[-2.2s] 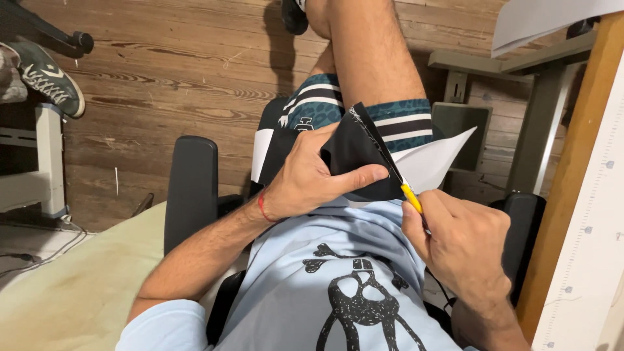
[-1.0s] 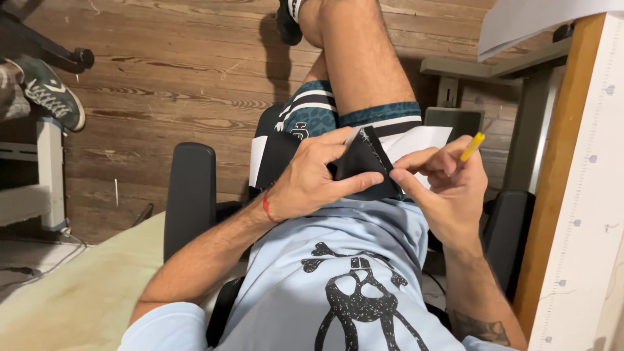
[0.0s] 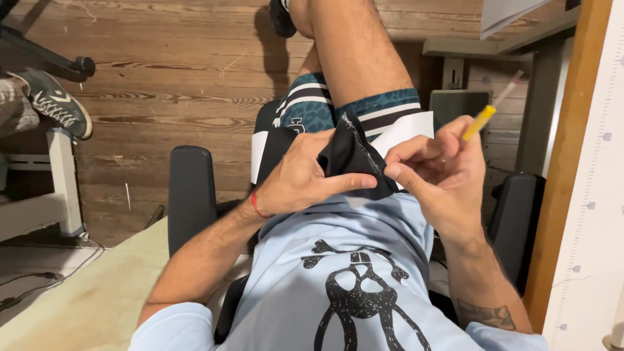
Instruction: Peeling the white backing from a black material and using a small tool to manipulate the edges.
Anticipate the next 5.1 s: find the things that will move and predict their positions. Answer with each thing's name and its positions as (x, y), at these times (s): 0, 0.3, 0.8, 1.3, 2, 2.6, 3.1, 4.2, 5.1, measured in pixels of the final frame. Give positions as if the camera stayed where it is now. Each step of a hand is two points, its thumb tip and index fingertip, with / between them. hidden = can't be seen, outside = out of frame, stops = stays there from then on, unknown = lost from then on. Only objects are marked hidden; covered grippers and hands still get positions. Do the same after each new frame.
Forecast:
black and white fabric piece: (349, 153) (344, 143) (337, 139) (335, 137) (351, 149) (347, 146) (334, 133) (331, 134) (357, 180)
yellow-handled seam ripper: (480, 122) (461, 119) (401, 188) (395, 180) (470, 143) (459, 112) (404, 185) (399, 178) (549, 105)
left hand: (376, 181)/(356, 171) (375, 169)/(353, 164) (366, 157)/(335, 151) (363, 160)/(346, 154) (377, 179)/(356, 160) (380, 178)/(360, 170) (367, 154)/(352, 133) (361, 164)/(344, 160) (391, 282)/(357, 148)
right hand: (385, 165)/(443, 151) (410, 145)/(438, 146) (405, 191)/(434, 223) (398, 187)/(425, 205) (387, 172)/(437, 167) (386, 163)/(434, 148) (413, 188)/(435, 215) (402, 183)/(421, 202) (431, 182)/(482, 137)

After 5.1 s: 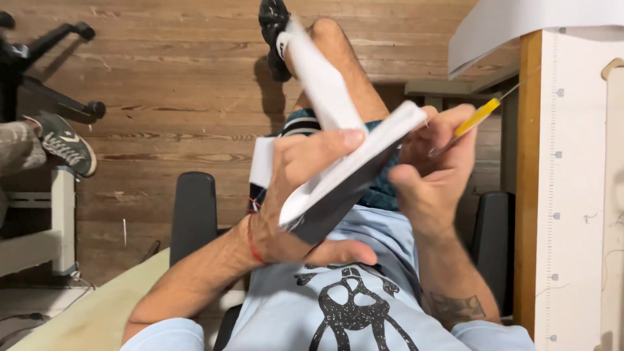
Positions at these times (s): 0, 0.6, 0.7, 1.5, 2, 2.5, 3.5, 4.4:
black and white fabric piece: (341, 180) (343, 120) (344, 106) (336, 197) (343, 184) (358, 214) (303, 134) (300, 134)
yellow-handled seam ripper: (477, 117) (608, 94) (606, 43) (403, 147) (372, 139) (360, 124) (354, 221) (347, 208)
left hand: (374, 266)/(339, 152) (394, 263)/(369, 137) (380, 255)/(353, 154) (331, 193)/(346, 153) (329, 181)/(321, 185) (337, 207)/(343, 208) (326, 194)/(320, 199) (331, 198)/(323, 201)
right hand: (398, 177)/(438, 145) (407, 115)/(526, 102) (416, 114)/(523, 91) (353, 172)/(384, 156) (342, 188)/(376, 170) (350, 201)/(371, 155) (359, 227)/(383, 252) (351, 216)/(371, 239)

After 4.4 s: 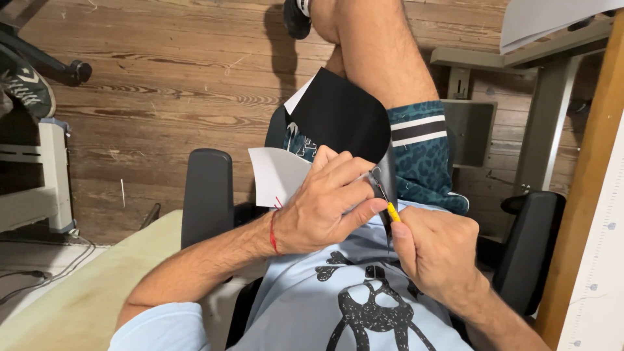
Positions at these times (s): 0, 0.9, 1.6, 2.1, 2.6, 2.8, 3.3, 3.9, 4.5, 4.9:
black and white fabric piece: (346, 122) (334, 113) (336, 138) (331, 134) (323, 133) (326, 134) (328, 131) (330, 132) (331, 133) (311, 134)
yellow-handled seam ripper: (393, 212) (391, 211) (424, 160) (429, 131) (389, 221) (388, 217) (382, 209) (382, 209) (378, 205) (389, 208)
left hand: (382, 204)/(366, 202) (359, 179)/(344, 187) (371, 198)/(347, 211) (363, 195)/(362, 199) (355, 192)/(352, 195) (359, 195)/(351, 199) (356, 188)/(349, 197) (357, 188)/(351, 199) (362, 191)/(363, 196) (363, 190)/(352, 192)
right hand: (401, 224)/(416, 248) (399, 224)/(402, 246) (374, 201)/(406, 195) (381, 171)/(417, 163) (391, 229)/(420, 253) (388, 225)/(418, 250) (385, 218)/(411, 235) (383, 216)/(410, 237) (386, 214)/(397, 238) (406, 217)/(419, 253)

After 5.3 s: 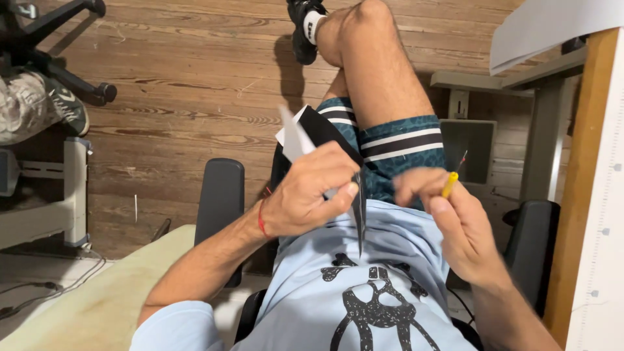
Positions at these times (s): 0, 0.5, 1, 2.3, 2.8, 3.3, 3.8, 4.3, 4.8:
black and white fabric piece: (322, 132) (353, 157) (339, 155) (334, 146) (335, 145) (312, 144) (303, 137) (324, 150) (339, 155)
yellow-handled seam ripper: (449, 184) (426, 172) (442, 146) (402, 234) (392, 223) (399, 218) (413, 218) (424, 162) (452, 152)
left hand: (356, 184)/(343, 195) (366, 197)/(350, 214) (375, 212)/(372, 235) (370, 203)/(363, 210) (367, 199)/(362, 205) (373, 194)/(355, 196) (365, 175)/(350, 178) (366, 197)/(351, 217) (365, 210)/(376, 215)
right hand: (437, 198)/(412, 207) (377, 204)/(410, 203) (385, 200)/(418, 187) (405, 241)/(433, 261) (393, 233)/(413, 249) (415, 227)/(425, 259) (426, 234)/(426, 263) (376, 203)/(408, 192) (387, 195)/(423, 182)

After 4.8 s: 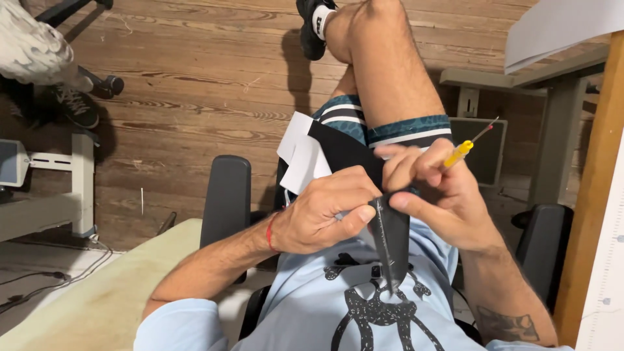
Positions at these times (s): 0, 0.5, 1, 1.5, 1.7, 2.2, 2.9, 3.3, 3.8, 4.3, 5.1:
black and white fabric piece: (343, 154) (325, 146) (329, 143) (334, 155) (330, 146) (374, 218) (358, 217) (360, 216) (347, 224) (320, 198) (315, 171)
yellow-handled seam ripper: (459, 153) (404, 230) (393, 222) (414, 203) (451, 152) (443, 134) (471, 109) (497, 93) (619, 87) (529, 152) (420, 230)
left hand: (368, 211)/(380, 216) (361, 199)/(355, 207) (364, 200)/(353, 208) (385, 224)/(383, 220) (367, 198)/(347, 209) (363, 186)/(360, 211) (358, 185)/(342, 206) (350, 185)/(346, 209) (352, 187)/(342, 212) (321, 151)/(330, 176) (298, 116)/(296, 146)
right hand: (391, 195)/(429, 183) (408, 235)/(433, 255) (395, 227)/(420, 245) (414, 219)/(416, 235) (425, 183)/(392, 161) (385, 183)/(419, 180) (376, 170)/(432, 157) (397, 149)/(451, 137) (481, 124)/(548, 118) (548, 100)/(555, 95) (323, 229)/(355, 214)

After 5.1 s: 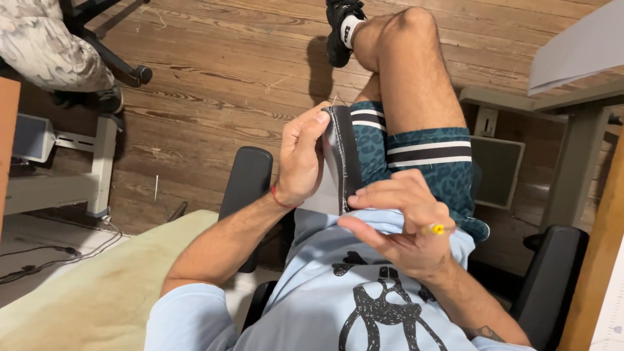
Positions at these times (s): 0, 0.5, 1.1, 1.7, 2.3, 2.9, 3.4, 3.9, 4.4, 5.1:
black and white fabric piece: (337, 164) (327, 156) (287, 177) (294, 175) (299, 174) (345, 185) (344, 174) (344, 180) (349, 169) (306, 132)
yellow-handled seam ripper: (436, 229) (350, 199) (363, 199) (354, 173) (367, 164) (406, 128) (416, 148) (346, 170) (616, 52) (454, 161)
left hand: (326, 111)/(321, 139) (349, 134)/(336, 132) (370, 120)/(354, 143) (382, 135)/(370, 148) (385, 138)/(386, 148) (385, 139)/(380, 156) (376, 140)/(367, 150) (387, 148)/(390, 145) (376, 156)/(377, 145) (326, 95)/(326, 94)
right hand: (340, 221)/(373, 208) (312, 182)/(303, 166) (324, 170)/(340, 172) (328, 167)/(336, 164) (332, 167)/(341, 170) (354, 148)/(379, 158) (349, 153)/(379, 165) (347, 156)/(354, 161) (573, 65)/(575, 75) (428, 214)/(454, 177)

